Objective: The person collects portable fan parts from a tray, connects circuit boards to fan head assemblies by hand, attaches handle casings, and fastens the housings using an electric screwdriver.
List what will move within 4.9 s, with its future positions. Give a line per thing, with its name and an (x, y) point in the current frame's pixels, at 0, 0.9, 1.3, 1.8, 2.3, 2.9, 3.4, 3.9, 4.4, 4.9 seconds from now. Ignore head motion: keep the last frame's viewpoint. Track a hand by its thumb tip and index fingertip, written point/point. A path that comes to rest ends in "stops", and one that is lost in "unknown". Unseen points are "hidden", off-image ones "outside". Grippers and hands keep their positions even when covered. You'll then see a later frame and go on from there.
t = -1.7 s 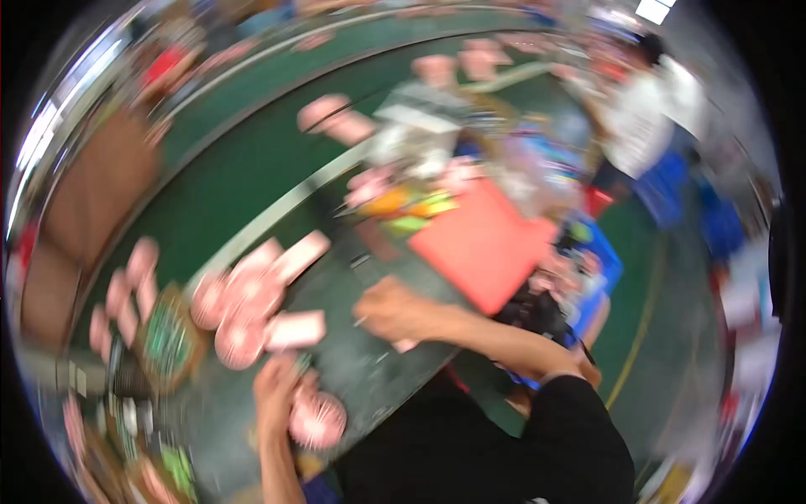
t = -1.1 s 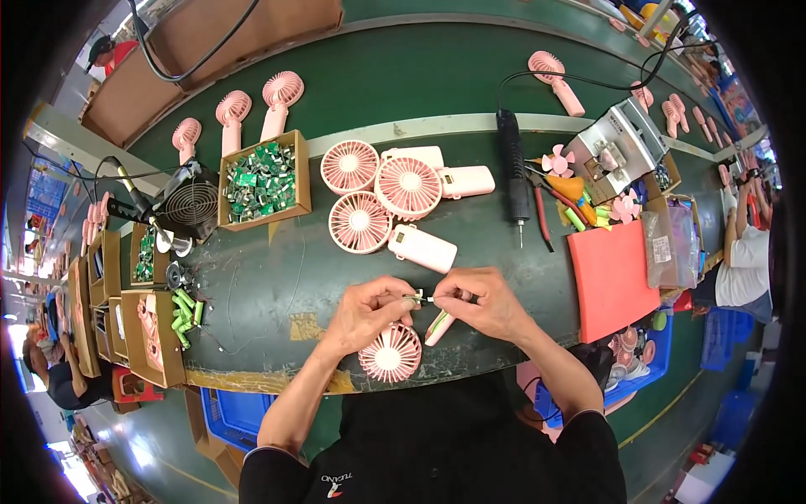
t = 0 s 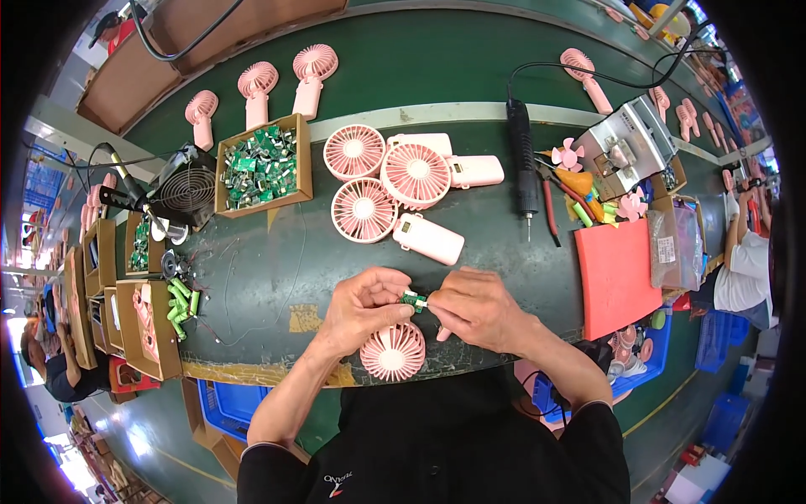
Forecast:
small green circuit board: (414, 301) (417, 304) (418, 307) (418, 309) (419, 311) (423, 310) (432, 311) (443, 310) (439, 311) (458, 303)
pink handle shell with green battery: (445, 331) hidden hidden (445, 329) (448, 332) (458, 336) (460, 330) (457, 333) (466, 335) (472, 347)
left hand: (406, 303)/(406, 284) (414, 310)/(419, 298) (415, 313)/(421, 300) (415, 317)/(420, 305) (417, 317)/(424, 307) (420, 320)/(430, 310) (430, 324)/(435, 304) (428, 319)/(437, 307) (422, 347)/(418, 297) (401, 371)/(396, 344)
right hand: (436, 311)/(439, 304) (449, 319)/(443, 308) (452, 320)/(445, 313) (443, 320)/(444, 309) (441, 316)/(445, 310) (446, 316)/(450, 312) (456, 313)/(456, 307) (451, 322)/(453, 314) (452, 322)/(462, 317) (464, 315)/(469, 317)

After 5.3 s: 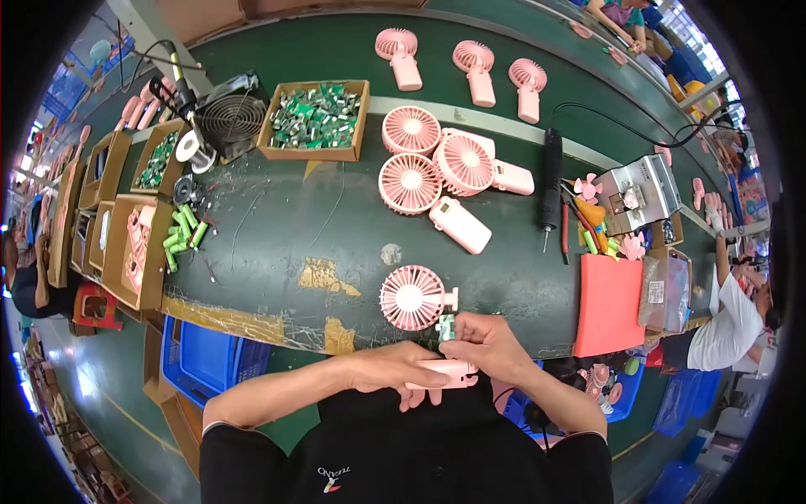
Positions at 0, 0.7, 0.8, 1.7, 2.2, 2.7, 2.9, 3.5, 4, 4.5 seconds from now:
pink round fan head: (412, 297) (432, 274) (488, 255) (443, 335) (471, 266) (448, 277) (425, 274) (419, 265) stops
small green circuit board: (447, 328) (439, 334) (448, 330) (446, 334) (444, 336) (437, 353) (426, 346) (429, 323) stops
pink handle shell with green battery: (443, 374) (420, 355) (418, 334) (431, 279) (426, 330) (413, 349) (401, 348) (406, 343) stops
left hand: (453, 375)/(453, 389) (413, 362)/(421, 343) (420, 350)/(420, 314) (447, 288)/(447, 286) (445, 319)/(445, 316) (431, 316)/(433, 329) (416, 313)/(422, 325) (415, 304)/(426, 314) stops
right hand: (444, 348)/(455, 348) (422, 310)/(435, 237) (477, 275)/(492, 210) (447, 353)/(454, 287) (479, 251)/(475, 221) (455, 262)/(449, 241) (455, 295)/(458, 260) (435, 327)/(430, 310) (437, 319)/(433, 305) (429, 337)/(425, 312)

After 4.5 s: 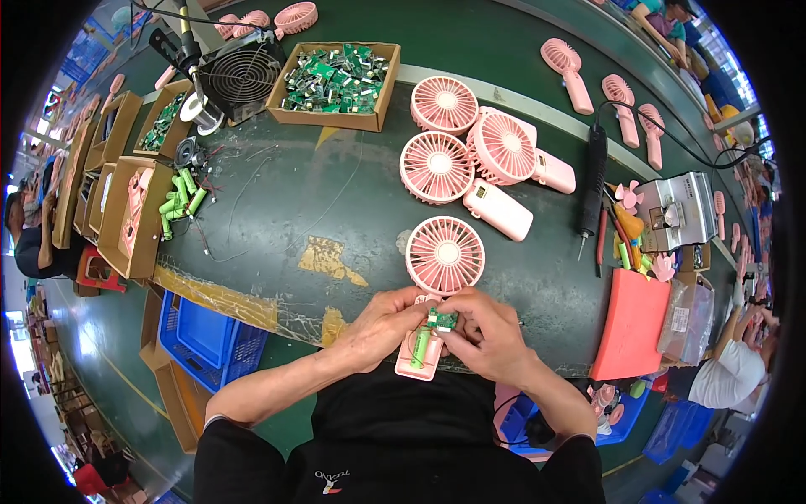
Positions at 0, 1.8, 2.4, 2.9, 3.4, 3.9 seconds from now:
pink handle shell with green battery: (421, 343) (432, 341) stops
left hand: (428, 302)/(442, 304) (441, 325)/(453, 304) (438, 331)/(456, 305) (439, 327)/(458, 309) (439, 304)/(450, 311) (438, 303)/(447, 310)
right hand: (441, 338)/(442, 310) (451, 325)/(453, 318) (449, 325)/(448, 317) (452, 325)/(451, 318) (460, 316)/(461, 307) (457, 315)/(458, 309)

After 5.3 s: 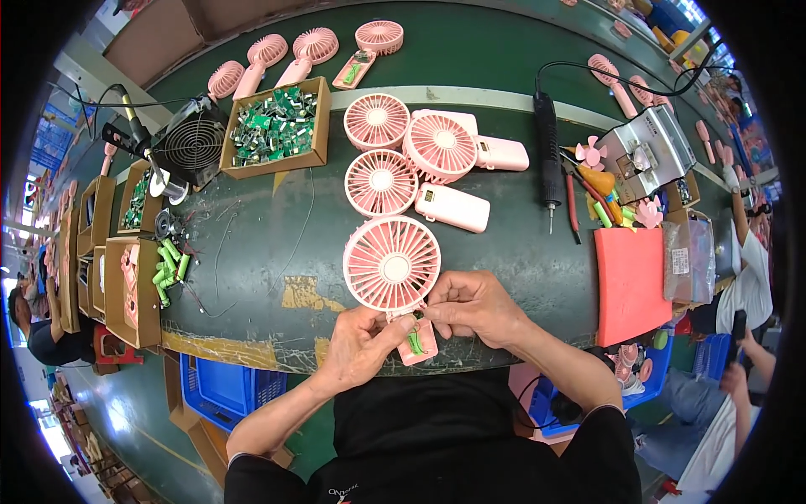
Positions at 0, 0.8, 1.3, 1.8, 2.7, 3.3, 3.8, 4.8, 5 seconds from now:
pink round fan head: (392, 263) (396, 260) (402, 251) (326, 269) (244, 313) (252, 387) (216, 376) (326, 257) (320, 261)
pink handle shell with green battery: (416, 339) (417, 335) (408, 345) (360, 349) (299, 362) (301, 404) (271, 402) (361, 341) (348, 339)
pink handle cover with display window: hidden hidden hidden hidden (107, 309) (142, 298) (102, 318) (405, 292) (425, 301)
left hand: (410, 321)/(413, 316) (414, 316)/(417, 312) (403, 321)/(406, 315) (347, 321)/(356, 314) (278, 345)/(288, 335) (280, 400)/(288, 389) (247, 392)/(257, 381) (342, 306)/(353, 297) (332, 304)/(341, 296)
right hand: (429, 311)/(433, 312) (434, 310)/(433, 300) (425, 305)/(423, 304) (363, 316)/(367, 316) (220, 298)/(225, 291) (155, 296)/(145, 292) (106, 311)/(109, 297) (404, 305)/(378, 279) (412, 324)/(403, 283)

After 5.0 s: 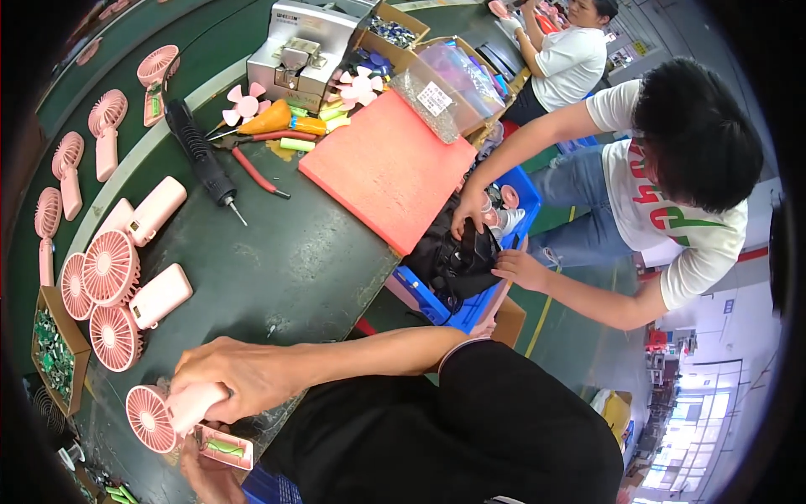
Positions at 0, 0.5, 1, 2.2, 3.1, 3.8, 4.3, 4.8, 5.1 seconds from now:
pink round fan head: (152, 418) (155, 416) (162, 401) (156, 393) (157, 388) (149, 403) (153, 405) (153, 395) (156, 388)
pink handle shell with green battery: (224, 446) (226, 440) (230, 412) (208, 411) hidden hidden hidden hidden hidden
pink handle cover with display window: (195, 403) (204, 379) (215, 375) (204, 408) (204, 403) (189, 404) (193, 404) (198, 404) (201, 397)
left hand: (186, 439)/(190, 422) (194, 428)/(201, 415) (196, 411)/(206, 392) (170, 409)/(194, 373) (190, 393)/(201, 376) (175, 409)/(181, 389) (176, 406)/(185, 388) (176, 401)/(192, 381) (185, 397)/(199, 378)
right hand: (216, 419)/(182, 396) (249, 379)/(225, 365) (254, 379)/(226, 356) (239, 401)/(208, 378) (235, 403)/(220, 381) (231, 419)/(213, 394) (229, 413)/(213, 394) (228, 405)/(214, 380) (230, 406)/(218, 382)

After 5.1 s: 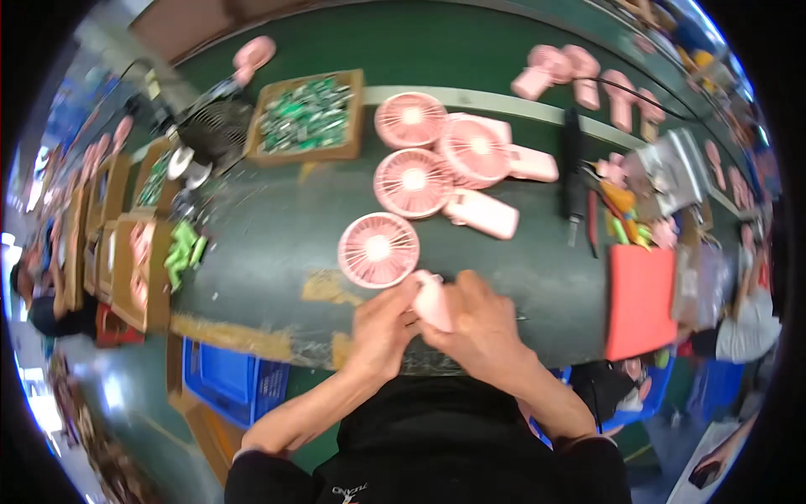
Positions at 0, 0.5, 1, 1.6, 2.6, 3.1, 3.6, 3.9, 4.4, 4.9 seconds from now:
pink round fan head: (378, 249) (361, 254) (368, 254) (361, 253) (366, 249) (369, 250) (369, 252) (375, 249) (388, 245) (379, 241)
pink handle cover with display window: (432, 301) (398, 294) (417, 310) (400, 301) (422, 301) (423, 303) (425, 305) (429, 302) (435, 299) (426, 295)
left hand: (402, 283)/(417, 283) (376, 282)/(391, 278) (398, 288)/(411, 286) (381, 285)/(390, 280) (399, 279)/(415, 275) (402, 280)/(416, 276) (404, 283)/(416, 279) (409, 280)/(421, 278) (422, 274)/(434, 275) (417, 269)/(429, 269)
right hand: (427, 326)/(443, 304) (405, 326)/(415, 303) (420, 326)/(439, 310) (402, 330)/(417, 298) (429, 323)/(436, 282) (429, 327)/(439, 287) (429, 327)/(446, 299) (433, 319)/(451, 301) (434, 315)/(452, 301) (427, 310)/(445, 298)

